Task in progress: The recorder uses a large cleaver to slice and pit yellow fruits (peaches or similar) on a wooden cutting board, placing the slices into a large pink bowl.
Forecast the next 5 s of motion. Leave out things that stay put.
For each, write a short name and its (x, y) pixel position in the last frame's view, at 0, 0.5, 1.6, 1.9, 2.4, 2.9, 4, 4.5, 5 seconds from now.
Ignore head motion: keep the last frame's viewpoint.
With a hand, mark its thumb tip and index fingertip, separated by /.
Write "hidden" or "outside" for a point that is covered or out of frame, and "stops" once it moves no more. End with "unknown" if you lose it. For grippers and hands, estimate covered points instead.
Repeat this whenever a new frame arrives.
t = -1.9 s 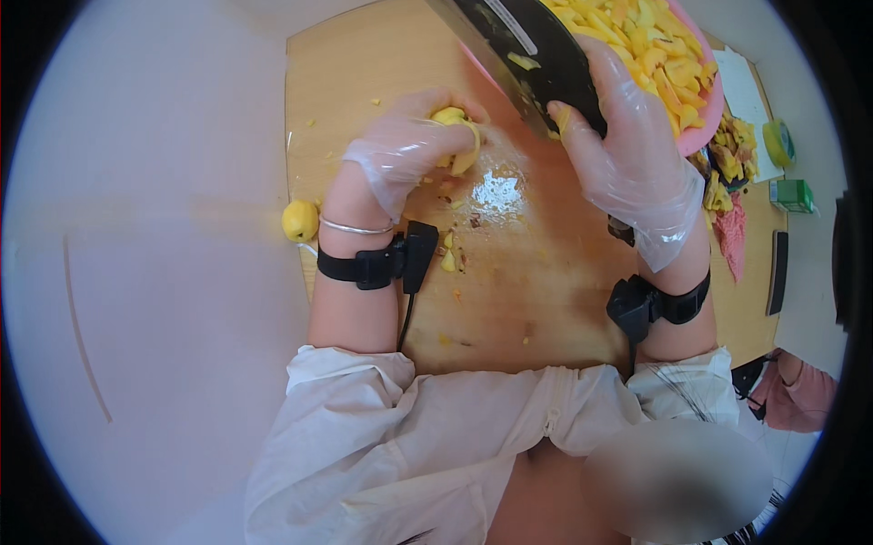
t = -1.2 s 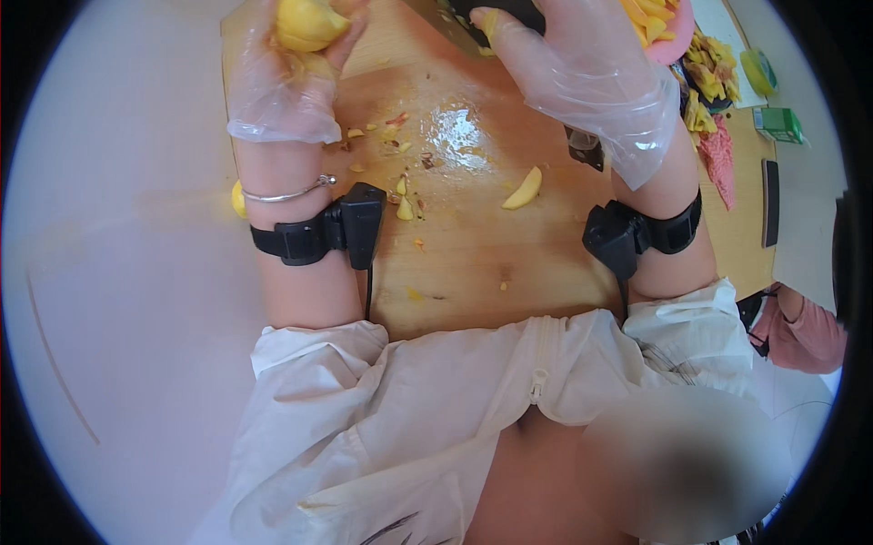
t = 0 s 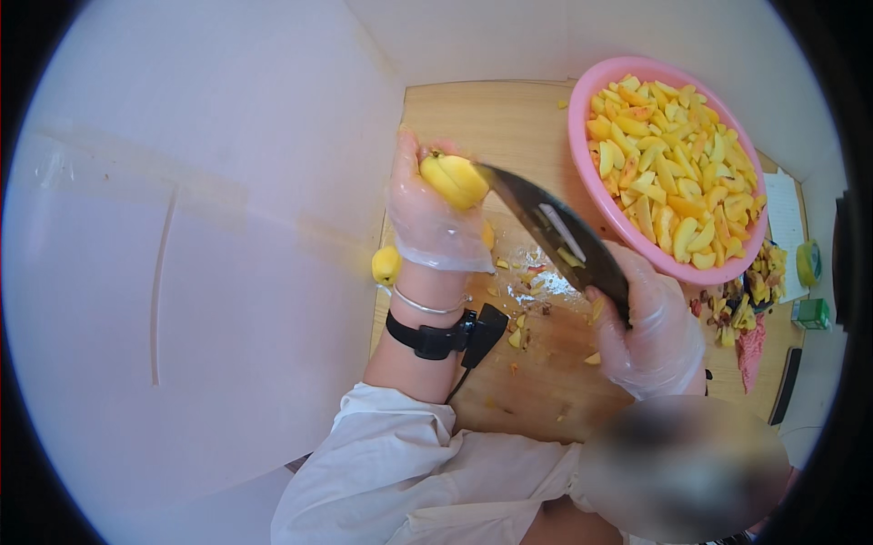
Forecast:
large black cleaver: (562, 236) (559, 237) (548, 238) (547, 244) (528, 234) (551, 229) (550, 221) (542, 236) (527, 238)
peeled yellow peach: (454, 180) (460, 177) (468, 183) (481, 189) (491, 190) (493, 189) (499, 190) stops
left hand: (401, 135)/(444, 151) (423, 136)/(444, 150) (411, 130)/(469, 158) (430, 133)/(481, 169) (437, 139)/(480, 162) (458, 141)/(484, 159) (468, 142)/(499, 150) (468, 150)/(495, 170) (470, 150)/(503, 181)
right hand: (605, 302)/(604, 249) (604, 303)/(600, 255) (589, 311)/(584, 260) (584, 320)/(584, 264) (574, 304)/(561, 259) (592, 297)/(585, 242) (587, 290)/(584, 240) (585, 313)/(577, 259) (584, 310)/(564, 267)

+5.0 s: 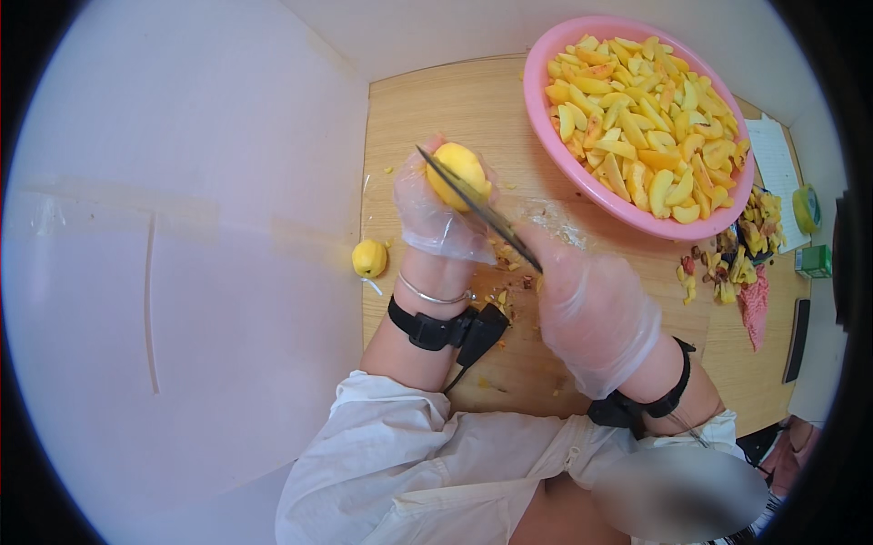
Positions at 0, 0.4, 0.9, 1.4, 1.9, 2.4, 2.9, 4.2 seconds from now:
large black cleaver: (484, 211) (481, 205) (479, 216) (502, 214) (507, 210) (519, 203) (599, 186) (739, 106)
peeled yellow peach: (456, 174) (453, 166) (438, 177) (439, 178) (438, 182) (441, 182) (436, 161) (545, 142)
left hand: (423, 135)/(456, 160) (404, 137)/(461, 143) (359, 152)/(429, 150) (395, 137)/(434, 148) (405, 145)/(435, 156) (393, 131)/(441, 146) (386, 124)/(431, 134) (538, 120)/(549, 107)
right hand: (556, 278)/(525, 235) (550, 268)/(525, 218) (538, 287)/(518, 238) (556, 281)/(543, 224) (554, 272)/(546, 211) (574, 269)/(568, 188) (635, 257)/(634, 194) (750, 156)/(757, 108)

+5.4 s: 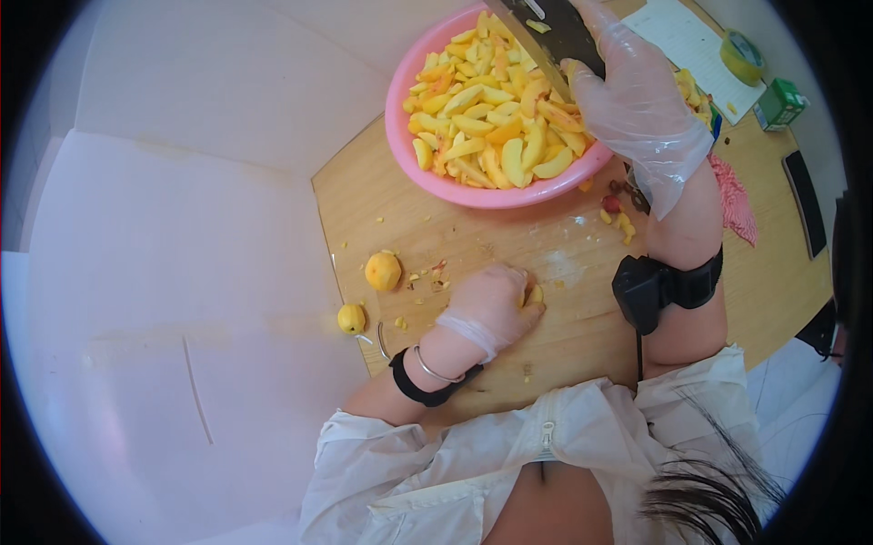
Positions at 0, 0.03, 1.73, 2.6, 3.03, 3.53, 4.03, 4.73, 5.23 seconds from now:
large black cleaver: (550, 33) (549, 32) (392, 191) (385, 251) (387, 250) (384, 251) (387, 245) (391, 247) (377, 258)
peeled yellow peach: hidden hidden (356, 220) (330, 239) (328, 241) (338, 239) (352, 233) (362, 241) (357, 245)
left hand: (533, 307)/(524, 286) (535, 309)/(527, 289) (325, 223)/(337, 204) (283, 243)/(322, 222) (279, 247)/(328, 225) (289, 242)/(343, 224) (298, 229)/(340, 216) (307, 221)/(348, 219) (310, 225)/(334, 228)
right hand: (580, 61)/outside (583, 61)/outside (451, 217)/(408, 184) (441, 277)/(399, 245) (443, 279)/(404, 252) (446, 275)/(397, 255) (452, 271)/(410, 248) (447, 279)/(413, 251) (441, 287)/(399, 263)

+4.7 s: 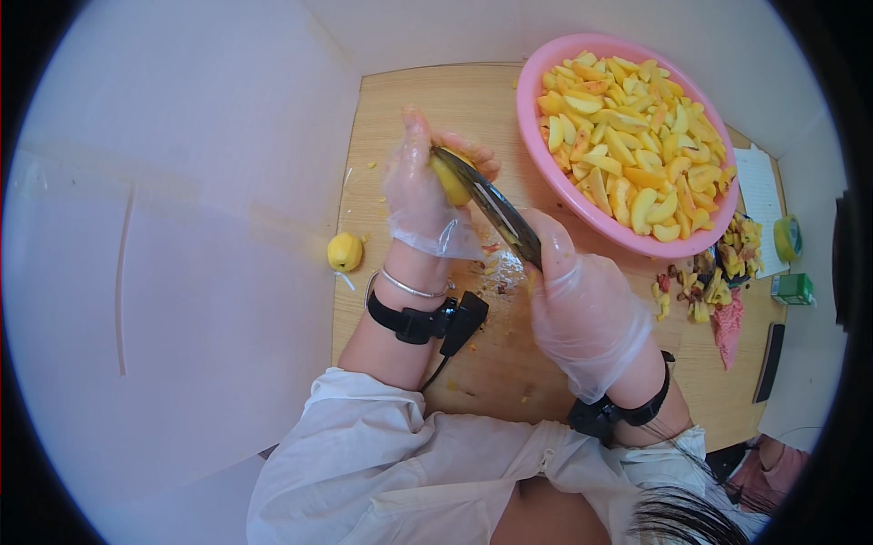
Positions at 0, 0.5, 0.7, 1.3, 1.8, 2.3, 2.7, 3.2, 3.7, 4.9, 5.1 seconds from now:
large black cleaver: (495, 206) (473, 209) (470, 208) (493, 214) (489, 184) (462, 213) (475, 209) (493, 208) (491, 200) (481, 190) (559, 167)
peeled yellow peach: (454, 177) (440, 178) (437, 179) (438, 179) (457, 154) (440, 174) (442, 170) (442, 168) (448, 163) (448, 173) (457, 170)
left hand: (400, 114)/(453, 144) (392, 121)/(428, 143) (397, 126)/(425, 143) (367, 122)/(441, 145) (369, 125)/(454, 125) (369, 132)/(430, 150) (376, 125)/(432, 146) (378, 119)/(439, 144) (384, 118)/(448, 135) (399, 135)/(441, 147) (414, 136)/(450, 140)
right hand: (538, 274)/(526, 226) (525, 278)/(506, 230) (524, 277)/(506, 232) (536, 280)/(531, 222) (539, 261)/(525, 206) (524, 284)/(496, 233) (528, 276)/(508, 228) (541, 274)/(530, 216) (545, 269)/(527, 217) (522, 266)/(518, 205) (574, 229)/(593, 158)

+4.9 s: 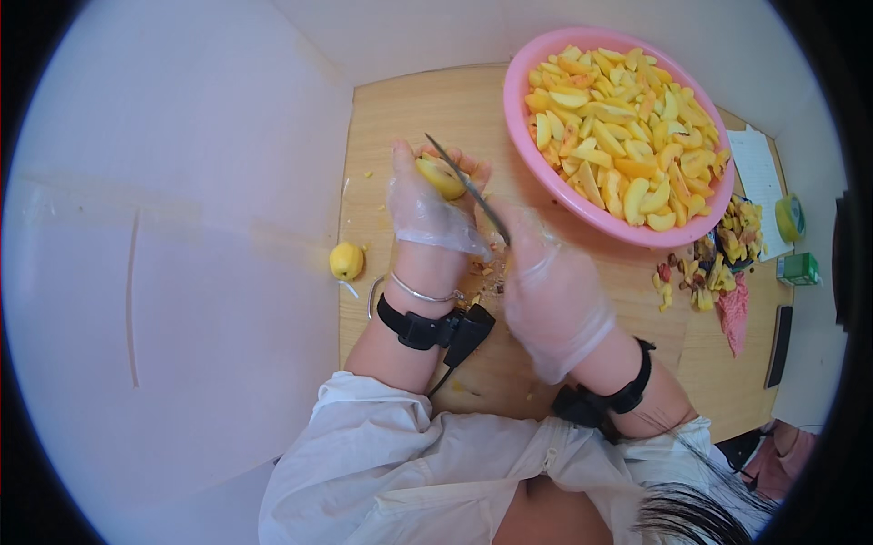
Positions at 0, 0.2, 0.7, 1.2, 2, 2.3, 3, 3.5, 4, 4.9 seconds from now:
large black cleaver: (472, 191) (545, 163) (679, 145) (530, 190) (499, 221) (498, 222) (492, 209) (502, 215) (484, 212) (487, 219)
peeled yellow peach: (441, 176) (450, 173) (456, 142) (442, 168) (434, 177) (438, 181) (447, 183) (451, 197) (439, 193) (433, 198)
left hand: (390, 142)/(432, 151) (405, 142)/(441, 144) (411, 119)/(442, 115) (377, 127)/(436, 140) (355, 133)/(433, 155) (376, 134)/(441, 161) (380, 135)/(437, 155) (397, 124)/(447, 172) (399, 140)/(436, 167) (353, 131)/(428, 182)
right hand: (518, 263)/(509, 204) (565, 223)/(579, 150) (682, 175)/(699, 126) (563, 266)/(581, 177) (545, 289)/(541, 222) (546, 295)/(542, 236) (535, 276)/(532, 219) (549, 285)/(546, 218) (530, 282)/(527, 225) (535, 282)/(532, 222)

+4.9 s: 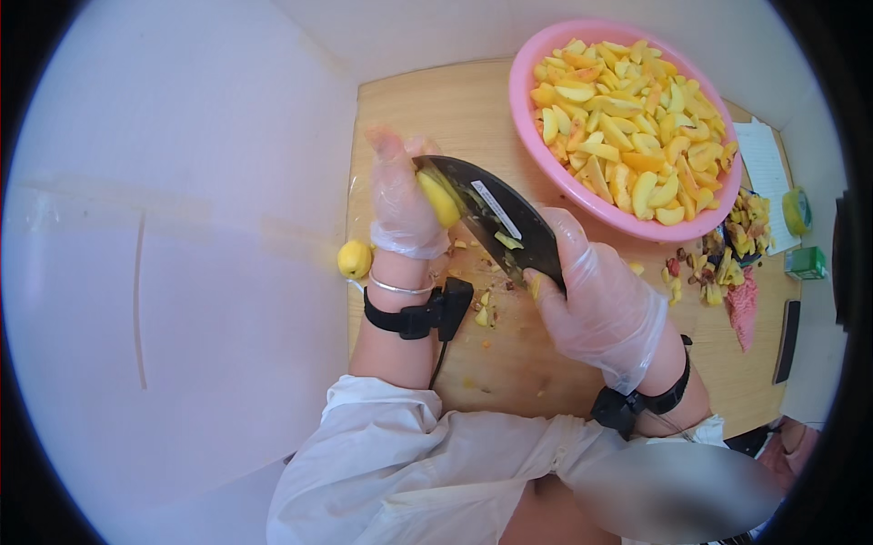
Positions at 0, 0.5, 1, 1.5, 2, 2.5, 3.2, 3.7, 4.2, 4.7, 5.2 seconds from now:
large black cleaver: (494, 217) (488, 213) (505, 209) (565, 193) (529, 239) (521, 248) (526, 280) stops
peeled yellow peach: (439, 196) (439, 183) (440, 192) (429, 170) (404, 161) (449, 171) (517, 201) (520, 203) (527, 209) (500, 196) (511, 185)
left hand: (357, 131)/(434, 181) (361, 140)/(438, 166) (365, 142)/(435, 163) (370, 130)/(419, 151) (345, 129)/(395, 140) (386, 122)/(441, 141) (471, 129)/(518, 172) (470, 129)/(521, 175) (487, 133)/(522, 176) (471, 134)/(514, 168) (464, 131)/(518, 171)
right hand: (543, 279)/(539, 219) (545, 284)/(533, 227) (557, 280)/(552, 207) (593, 274)/(601, 198) (568, 301)/(540, 253) (533, 303)/(530, 261) (507, 212)/(525, 182) (522, 208)/(527, 187) (535, 207)/(539, 191) (654, 141)/(660, 125) (566, 188)/(577, 164)

